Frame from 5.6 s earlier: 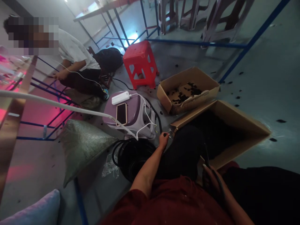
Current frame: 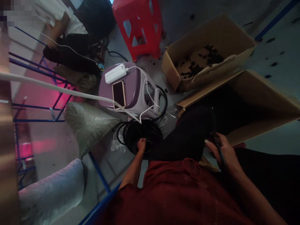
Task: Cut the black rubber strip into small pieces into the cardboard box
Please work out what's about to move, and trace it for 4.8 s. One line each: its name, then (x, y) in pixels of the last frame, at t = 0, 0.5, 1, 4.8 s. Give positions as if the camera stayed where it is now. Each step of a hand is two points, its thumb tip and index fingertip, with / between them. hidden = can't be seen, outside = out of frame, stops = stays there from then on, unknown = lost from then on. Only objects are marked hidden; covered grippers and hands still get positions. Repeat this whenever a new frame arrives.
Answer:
large black-handled scissors: (216, 132) (216, 143) (224, 144) (231, 156)
long black rubber strip: (141, 136) (142, 133) (143, 130) (98, 138)

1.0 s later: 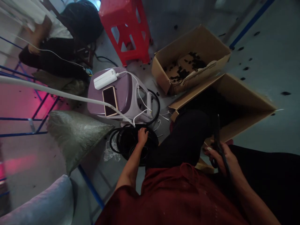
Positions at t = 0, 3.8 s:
large black-handled scissors: (218, 144) (226, 155)
long black rubber strip: (138, 136) (88, 150)
left hand: (147, 132)/(147, 129) (86, 160)/(89, 160)
right hand: (207, 148)/(210, 142) (213, 162)/(218, 154)

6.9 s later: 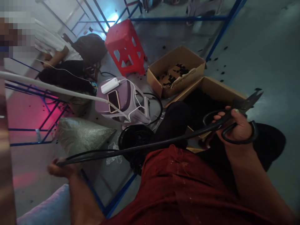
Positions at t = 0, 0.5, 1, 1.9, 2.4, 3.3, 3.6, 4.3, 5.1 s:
large black-handled scissors: (239, 116) (201, 127) (208, 127) (219, 128) (208, 135) (205, 130) (206, 128) (215, 127) (205, 126)
long black rubber strip: (145, 147) (174, 145) (193, 135) (197, 123) (199, 115) (199, 119) (200, 117) (201, 114) (194, 107)
left hand: (74, 152)/(80, 152) (142, 129)/(144, 126) (190, 143)/(194, 133) (197, 126)/(198, 123) (199, 117)/(198, 115) (200, 120)/(200, 119) (202, 118)/(201, 117) (201, 116)/(203, 113) (192, 109)/(194, 106)
right hand: (231, 112)/(227, 109) (188, 130)/(190, 126) unknown

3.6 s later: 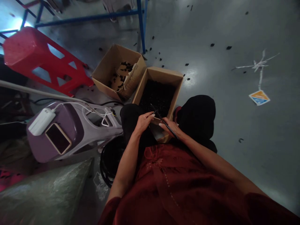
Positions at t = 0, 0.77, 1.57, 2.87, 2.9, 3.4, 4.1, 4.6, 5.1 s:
large black-handled scissors: (162, 121) (169, 115) (163, 118) (158, 118) (158, 118) (162, 116) (164, 115) (169, 112) (164, 123)
long black rubber strip: (154, 114) (154, 110) (144, 107) (150, 111) (150, 111) (151, 110) (153, 118) (156, 123) (147, 114)
left hand: (154, 115)/(155, 112) (154, 112)/(155, 108) (143, 111)/(145, 106) (149, 113)/(150, 109) (149, 113)/(150, 109) (149, 111)/(151, 108) (153, 121)/(150, 108) (156, 128)/(158, 123) (144, 119)/(146, 115)
right hand: (160, 124)/(160, 123) (165, 116)/(166, 119) (160, 121)/(160, 120) (155, 122)/(156, 122) (155, 122)/(157, 122) (158, 118)/(160, 121) (158, 119)/(160, 114) (160, 119)/(162, 110) (160, 129)/(161, 123)

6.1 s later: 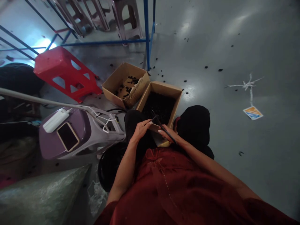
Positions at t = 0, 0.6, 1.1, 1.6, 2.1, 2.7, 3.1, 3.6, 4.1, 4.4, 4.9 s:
large black-handled scissors: (162, 128) (163, 126) (166, 121) (165, 120) (166, 128) (162, 128) (161, 128) (161, 127) (164, 126) (167, 122) (165, 121)
long black rubber strip: (153, 119) (153, 119) (153, 118) (151, 117) (152, 118) (152, 121) (154, 121) (154, 121) (154, 121) (154, 121) (156, 126)
left hand: (151, 122)/(153, 120) (152, 121)/(152, 119) (151, 121)/(152, 118) (151, 121)/(151, 119) (151, 122)/(152, 119) (152, 123)/(153, 120) (153, 123)/(154, 121) (153, 123)/(154, 121) (153, 123)/(155, 121) (153, 123)/(154, 120) (157, 130)/(158, 125)
right hand: (158, 131)/(159, 128) (161, 131)/(161, 130) (163, 123)/(164, 123) (162, 122)/(164, 122) (162, 133)/(162, 128) (159, 134)/(159, 127) (158, 132)/(158, 127) (159, 131)/(159, 129) (161, 128)/(162, 129) (162, 124)/(163, 124) (160, 124)/(162, 120)

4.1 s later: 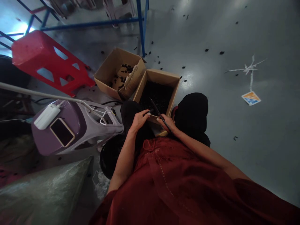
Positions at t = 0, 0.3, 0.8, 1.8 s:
large black-handled scissors: (160, 116) (163, 112) (161, 111) (166, 121)
left hand: (149, 114)/(151, 111) (149, 114)/(150, 111) (153, 120)/(154, 116) (144, 113)/(145, 110)
right hand: (158, 119)/(159, 119) (158, 114)/(160, 115) (155, 114)/(158, 110) (161, 127)/(161, 122)

